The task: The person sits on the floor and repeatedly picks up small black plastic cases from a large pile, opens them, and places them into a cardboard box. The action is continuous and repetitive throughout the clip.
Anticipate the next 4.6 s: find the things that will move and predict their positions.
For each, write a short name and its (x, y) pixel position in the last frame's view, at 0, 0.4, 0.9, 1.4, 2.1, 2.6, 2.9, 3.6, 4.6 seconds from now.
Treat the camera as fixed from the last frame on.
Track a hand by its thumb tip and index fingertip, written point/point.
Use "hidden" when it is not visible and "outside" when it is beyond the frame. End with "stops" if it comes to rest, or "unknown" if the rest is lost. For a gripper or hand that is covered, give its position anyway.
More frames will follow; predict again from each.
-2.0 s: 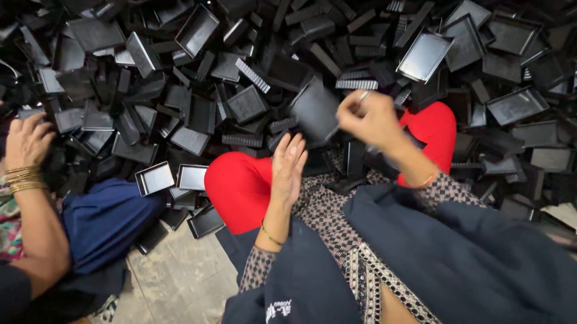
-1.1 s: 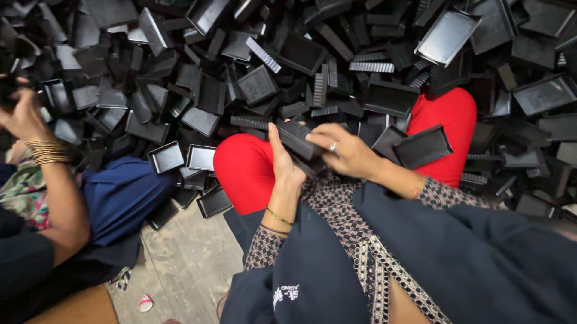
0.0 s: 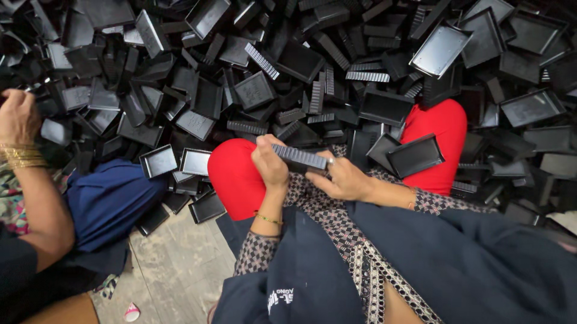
black plastic case half: hidden hidden (298, 135) (273, 159) (306, 168) (285, 148) (295, 141) hidden hidden
black ribbed case half: hidden hidden hidden hidden (350, 107) (306, 146) (311, 149) hidden hidden
left hand: (261, 136)/(283, 144) (241, 128)/(264, 115) (277, 134)/(302, 132) (250, 137)/(253, 134) (283, 138)/(302, 135) (253, 139)/(275, 117) (302, 137)/(286, 118) (281, 150)/(281, 143) (275, 144)/(264, 122)

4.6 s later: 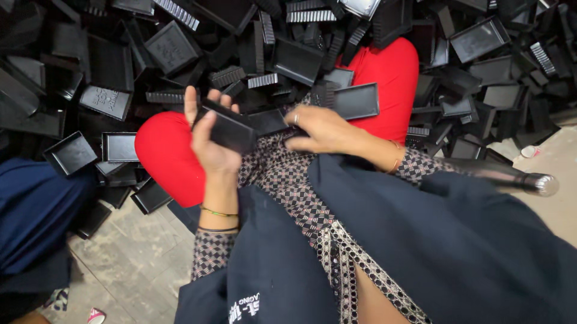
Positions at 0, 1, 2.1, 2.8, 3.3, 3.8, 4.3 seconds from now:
black plastic case half: (225, 128) (227, 114) hidden hidden hidden hidden hidden
black ribbed case half: (268, 121) (253, 100) hidden hidden hidden hidden hidden
black plastic case half: hidden hidden hidden (173, 98) (206, 103) (232, 57) (204, 105)
black plastic case half: hidden hidden hidden hidden (197, 5) outside hidden
left hand: (211, 114)/(193, 88) (179, 103)/(206, 67) (193, 107)/(189, 99) (170, 96)/(143, 74) (181, 71)/(180, 58) (261, 63)/(216, 34) (210, 73)/(198, 64)
right hand: (294, 149)/(293, 128) (258, 126)/(254, 93) outside (156, 12)/outside (209, 35)/outside (275, 18)/outside outside

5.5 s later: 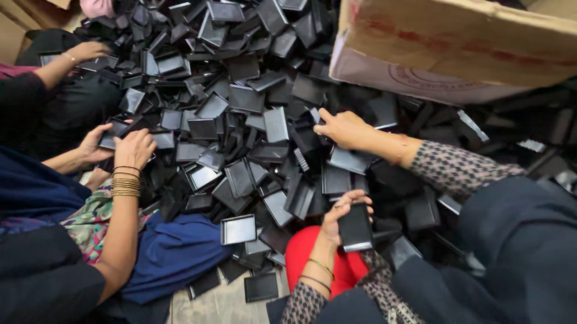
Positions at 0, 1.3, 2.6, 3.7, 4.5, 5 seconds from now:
black plastic case half: (355, 226) (397, 210) hidden hidden hidden hidden
black ribbed case half: (319, 121) (411, 215) hidden hidden hidden hidden
black plastic case half: hidden hidden hidden (322, 254) (375, 224) (389, 229)
black ribbed case half: hidden hidden hidden (319, 177) (398, 229) (396, 234)
left hand: (347, 207)/(362, 193) (395, 216)/(389, 205) (335, 215)/(332, 206) (312, 237)/(305, 225) (343, 199)/(372, 190) (395, 218)/(379, 190)
right hand: (330, 136)/(319, 132) (413, 241)/(426, 197) (478, 132)/(480, 127) (320, 194)/(321, 183) (397, 246)/(397, 215) (403, 237)/(395, 214)

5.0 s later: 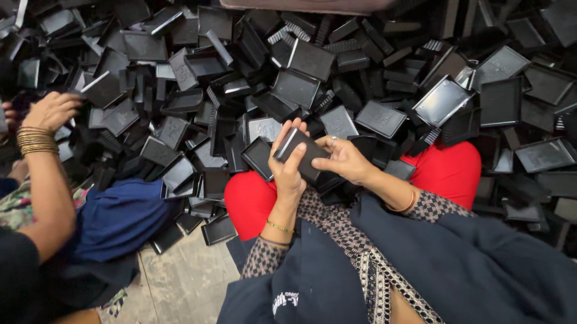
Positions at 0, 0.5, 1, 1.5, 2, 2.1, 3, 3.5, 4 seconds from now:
black plastic case half: hidden hidden (261, 151) (273, 179) (279, 155) (278, 153) hidden hidden hidden
black ribbed case half: hidden hidden hidden (264, 129) (287, 138) (285, 144) hidden hidden hidden
black plastic case half: hidden hidden hidden hidden hidden hidden hidden (269, 136) (257, 158)
left hand: (301, 142)/(287, 120) (261, 150)/(262, 143) (261, 144)/(247, 132) (250, 154)/(260, 148) (247, 136)/(269, 118) (241, 137)/(264, 118) (233, 143)/(247, 132) (271, 126)/(258, 119) (236, 138)/(236, 133)
right hand: (312, 158)/(306, 139) (295, 52)/(298, 44) (281, 151)/(284, 148) (277, 121)/(280, 119) (291, 152)/(289, 127) (288, 161)/(285, 136) unknown

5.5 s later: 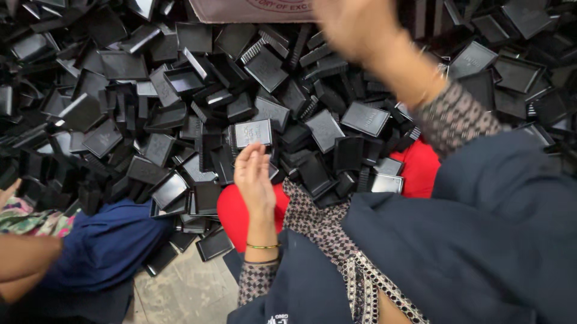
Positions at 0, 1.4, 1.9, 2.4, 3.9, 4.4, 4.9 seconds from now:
black plastic case half: hidden hidden hidden hidden (271, 174) (270, 157) (271, 151)
black ribbed case half: hidden hidden hidden hidden (274, 141) (278, 149) (278, 153)
left hand: (253, 152)/(251, 144) (255, 152)/(270, 130) (288, 150)/(265, 127) (226, 162)/(224, 155) (256, 144)/(263, 135) (229, 140)/(252, 120) (276, 144)/(257, 120)
right hand: (320, 36)/(316, 14) (299, 166)/(299, 138) (306, 169)/(299, 146) unknown

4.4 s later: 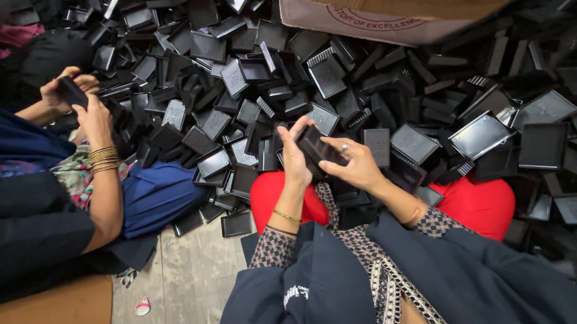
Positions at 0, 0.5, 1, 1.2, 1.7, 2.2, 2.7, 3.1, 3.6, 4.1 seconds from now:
black plastic case half: hidden hidden hidden hidden (275, 114) (303, 105) (301, 113) (299, 110) hidden hidden
black ribbed case half: (269, 58) (269, 58) (269, 58) (269, 58) (270, 56) (312, 104) (305, 109) (302, 111) hidden hidden
black plastic case half: hidden hidden hidden hidden hidden hidden hidden hidden (300, 102) (279, 112)
left hand: (279, 131)/(304, 120) (323, 144)/(310, 119) (280, 126)/(279, 122) (252, 94)/(254, 91) (271, 105)/(258, 93) (305, 97)/(307, 99) (275, 100)/(295, 86) (301, 106)/(288, 82) (263, 107)/(265, 102) (273, 106)/(270, 83)
right hand: (324, 165)/(325, 140) (330, 155)/(325, 140) unknown

